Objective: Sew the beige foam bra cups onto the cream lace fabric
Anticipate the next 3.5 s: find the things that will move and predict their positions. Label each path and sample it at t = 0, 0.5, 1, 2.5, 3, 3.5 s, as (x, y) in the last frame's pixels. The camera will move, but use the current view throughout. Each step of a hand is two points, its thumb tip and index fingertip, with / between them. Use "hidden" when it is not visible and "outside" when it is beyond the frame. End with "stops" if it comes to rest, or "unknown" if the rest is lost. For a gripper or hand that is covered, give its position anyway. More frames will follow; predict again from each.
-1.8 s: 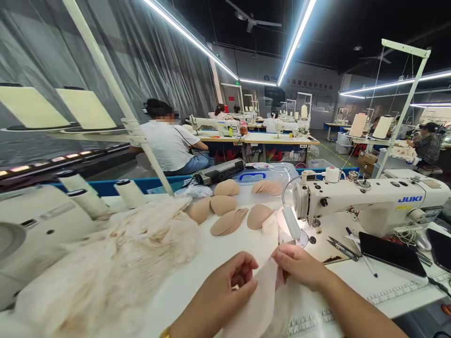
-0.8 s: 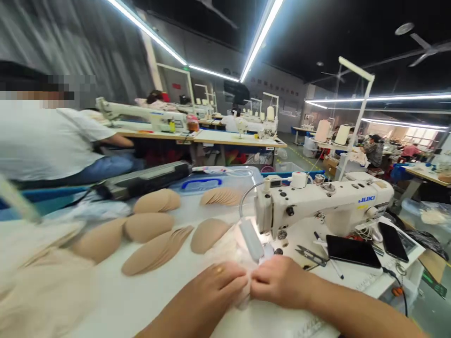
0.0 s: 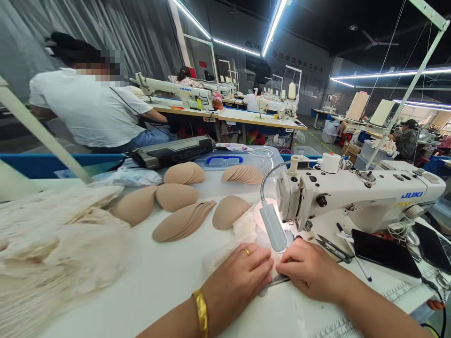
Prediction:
cream lace fabric piece: (259, 263) (262, 255) (261, 248) outside (258, 309) (259, 306)
beige foam bra cup: hidden hidden hidden outside (262, 320) (266, 312)
left hand: (268, 268)/(270, 274) (272, 258)/(276, 258) (272, 252)/(274, 253) outside/(264, 307) unknown
right hand: (288, 269)/(280, 278) (292, 260)/(283, 268) (292, 258)/(283, 265) (272, 325)/(262, 287) (275, 326)/(285, 266) (273, 326)/(289, 263)

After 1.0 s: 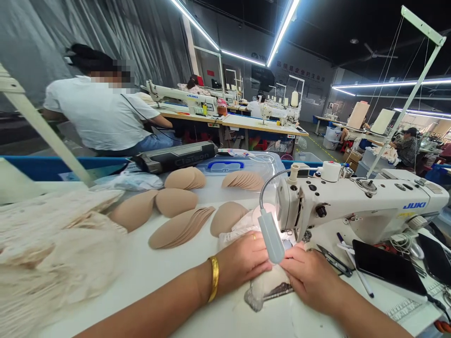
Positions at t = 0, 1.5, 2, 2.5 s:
cream lace fabric piece: (259, 258) outside (253, 326) (254, 322)
beige foam bra cup: hidden outside outside (262, 329)
left hand: (271, 262)/(273, 264) outside/(259, 324) unknown
right hand: (291, 269)/(281, 277) outside/(258, 301) outside/(284, 278) outside/(287, 275)

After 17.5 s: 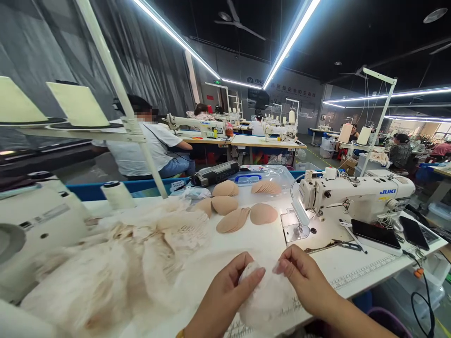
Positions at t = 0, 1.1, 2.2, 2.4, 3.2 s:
cream lace fabric piece: (265, 293) (264, 250) (279, 242) (279, 254) (291, 251)
left hand: (265, 265)/(252, 282) (267, 232)/(262, 236) (268, 235)/(267, 247) (273, 260)/(277, 260) (287, 246)/(294, 251)
right hand: (278, 258)/(281, 270) (294, 228)/(290, 238) (297, 237)/(288, 241) (292, 254)/(290, 258) (303, 246)/(297, 252)

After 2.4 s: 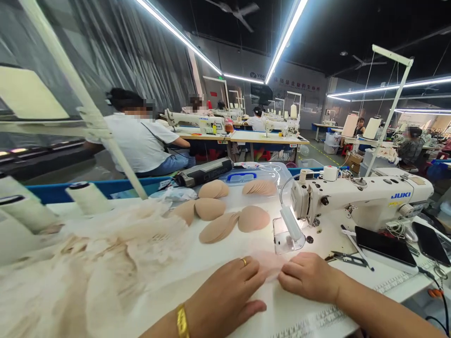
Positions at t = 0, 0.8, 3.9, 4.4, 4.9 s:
cream lace fabric piece: (269, 272) (285, 267) (286, 300) (296, 300) (289, 300)
beige foam bra cup: hidden hidden (290, 310) (302, 321) (292, 303)
left hand: (260, 282)/(264, 283) (278, 263)/(286, 268) (286, 282)/(290, 273) (292, 294)/(296, 269) (279, 270)/(284, 270)
right hand: (283, 275)/(281, 280) (299, 262)/(291, 269) (304, 314)/(305, 269) (316, 275)/(314, 258) (306, 297)/(308, 262)

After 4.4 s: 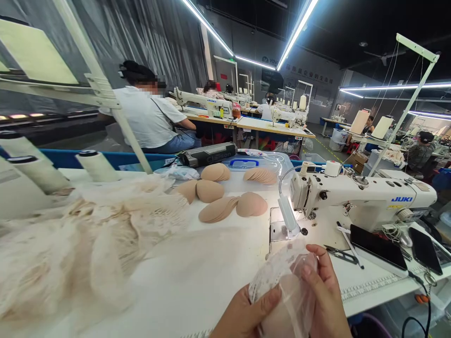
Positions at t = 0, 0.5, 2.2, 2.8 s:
cream lace fabric piece: (283, 286) (276, 285) (277, 279) (271, 265)
beige foam bra cup: (286, 306) (279, 289) (279, 281) (275, 270)
left hand: (279, 281)/(287, 258) (269, 256)/(275, 257) (278, 257)/(276, 248) (275, 248)/(281, 251)
right hand: (305, 266)/(305, 250) (293, 285)/(299, 253) (295, 277)/(298, 255) unknown

